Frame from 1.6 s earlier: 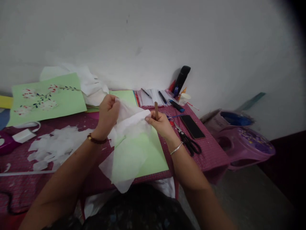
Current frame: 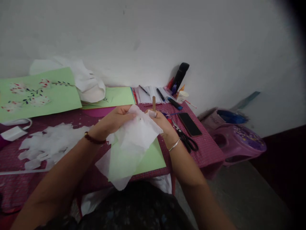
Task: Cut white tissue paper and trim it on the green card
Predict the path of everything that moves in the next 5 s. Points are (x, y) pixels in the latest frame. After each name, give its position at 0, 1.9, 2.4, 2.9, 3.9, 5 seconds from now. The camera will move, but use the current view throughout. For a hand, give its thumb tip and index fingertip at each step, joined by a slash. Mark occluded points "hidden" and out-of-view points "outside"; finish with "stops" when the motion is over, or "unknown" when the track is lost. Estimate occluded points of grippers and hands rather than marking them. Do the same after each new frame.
white tissue sheet: (141, 129) (142, 127) (139, 124) (137, 123) (144, 128) (146, 116)
wooden craft stick: (154, 105) (145, 106) (145, 104) (147, 104) (149, 108) (165, 100)
left hand: (138, 116)/(139, 117) (142, 127)/(142, 123) unknown
right hand: (142, 117)/(145, 118) (143, 126)/(143, 122) (140, 118)/(138, 116) (142, 120)/(142, 115) (146, 125)/(144, 120) (154, 108)/(155, 105)

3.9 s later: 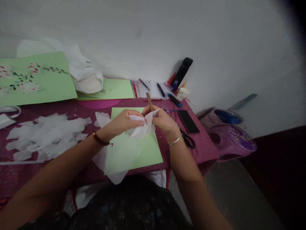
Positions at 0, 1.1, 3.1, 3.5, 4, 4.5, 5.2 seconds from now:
white tissue sheet: (143, 123) (146, 111) (146, 113) (147, 111) (151, 107) (143, 112) (128, 138)
white tissue sheet: (117, 157) (117, 157) (120, 155) (114, 141) (115, 115) (112, 114) (112, 114)
white tissue piece: hidden (123, 111) (113, 117) (113, 117) hidden hidden hidden
wooden craft stick: hidden (170, 95) (149, 103) (161, 102) (190, 97) (160, 98) (139, 98)
left hand: (145, 123)/(145, 122) (119, 98)/(118, 100) (105, 155)/(94, 158) (109, 127)/(108, 121) (118, 98)/(118, 96) (139, 110)/(140, 111) (125, 140)/(127, 136)
right hand: (145, 120)/(144, 115) (154, 103)/(156, 100) (147, 106)/(149, 106) (151, 106)/(152, 104) (158, 102)/(158, 101) unknown

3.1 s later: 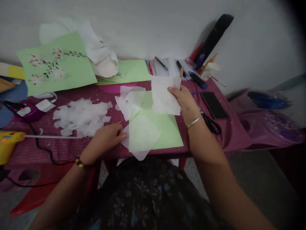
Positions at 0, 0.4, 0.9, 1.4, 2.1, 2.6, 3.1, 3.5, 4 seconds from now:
white tissue sheet: (165, 95) (166, 93) (172, 87) (164, 93) (148, 121) stops
white tissue sheet: (141, 136) (136, 122) (133, 98) (131, 96) stops
wooden craft stick: (181, 75) (198, 72) (250, 58) (192, 70) (160, 76) (160, 79) (192, 116) (202, 110) (202, 110)
left hand: (127, 136)/(119, 137) (131, 108)/(129, 103) (135, 79)/(134, 77) (160, 91)/(160, 93) (145, 123)/(146, 119) (145, 121)/(144, 121) stops
right hand: (167, 87)/(169, 86) (171, 87)/(173, 84) (181, 81)/(180, 79) unknown

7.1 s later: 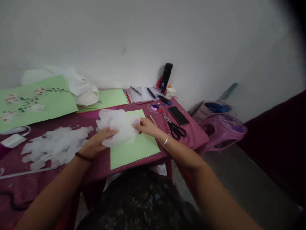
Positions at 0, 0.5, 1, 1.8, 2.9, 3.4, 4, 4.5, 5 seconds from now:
white tissue sheet: (122, 128) (128, 140) (138, 170) (116, 153) (120, 159) (121, 161) (120, 162) (123, 165) (123, 165)
black-handled scissors: (174, 128) (174, 128) (171, 127) (144, 159) (142, 159) (138, 160) (135, 160) stops
left hand: (121, 132)/(123, 132) (127, 140)/(127, 141) (124, 172)/(128, 167) (106, 177)/(116, 166) (117, 186)/(126, 179) (119, 186)/(128, 178) (117, 187)/(127, 181) (119, 191)/(129, 186) (120, 191)/(129, 185)
right hand: (135, 125)/(135, 126) (179, 135)/(179, 126) (181, 131)/(178, 124) (172, 176)/(156, 168) (159, 179)/(150, 166) (159, 180)/(150, 166) (157, 174)/(149, 169) (152, 175)/(147, 168) (150, 177)/(146, 171)

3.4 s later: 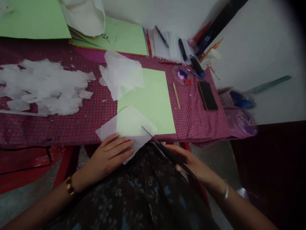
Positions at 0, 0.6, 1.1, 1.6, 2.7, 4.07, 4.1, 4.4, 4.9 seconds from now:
white tissue sheet: (127, 130) (126, 133) (129, 137) (129, 136) (127, 133) (74, 104) stops
black-handled scissors: (168, 153) (168, 152) (164, 151) (162, 151) (157, 148) (105, 98) (105, 98) (104, 98) (99, 93)
left hand: (122, 156)/(133, 152) (120, 157)/(132, 155) (122, 162)/(134, 160) (123, 162)/(134, 160) (129, 123)/(127, 122) (65, 84)/(69, 89) (65, 84)/(68, 90) (64, 87)/(68, 90) (67, 91)/(70, 94)
right hand: (174, 169)/(161, 147) (174, 163)/(159, 149) (167, 162)/(156, 147) (163, 162)/(155, 149) (156, 164)/(153, 149) (109, 109)/(107, 103) (109, 109)/(108, 103) (108, 111)/(103, 101) (99, 103)/(100, 100)

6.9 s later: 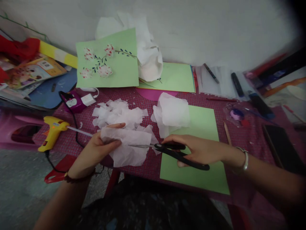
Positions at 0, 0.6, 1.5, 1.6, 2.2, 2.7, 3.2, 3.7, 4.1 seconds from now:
white tissue sheet: (128, 146) (129, 146) (131, 151) (131, 153) (135, 153) (139, 151) stops
left hand: (123, 140)/(123, 126) (122, 142)/(125, 133) (131, 144)/(132, 139) (133, 145)/(134, 140) (137, 150)/(138, 143) (141, 151)/(142, 144) (139, 152)/(142, 145) (140, 150)/(143, 153) (139, 149)/(143, 149)
right hand: (176, 168)/(162, 147) (173, 163)/(165, 150) (177, 169)/(163, 149) (177, 168)/(163, 149) (178, 166)/(162, 145) (176, 165)/(162, 150) (174, 164)/(165, 151) (174, 167)/(161, 149) (170, 165)/(158, 148)

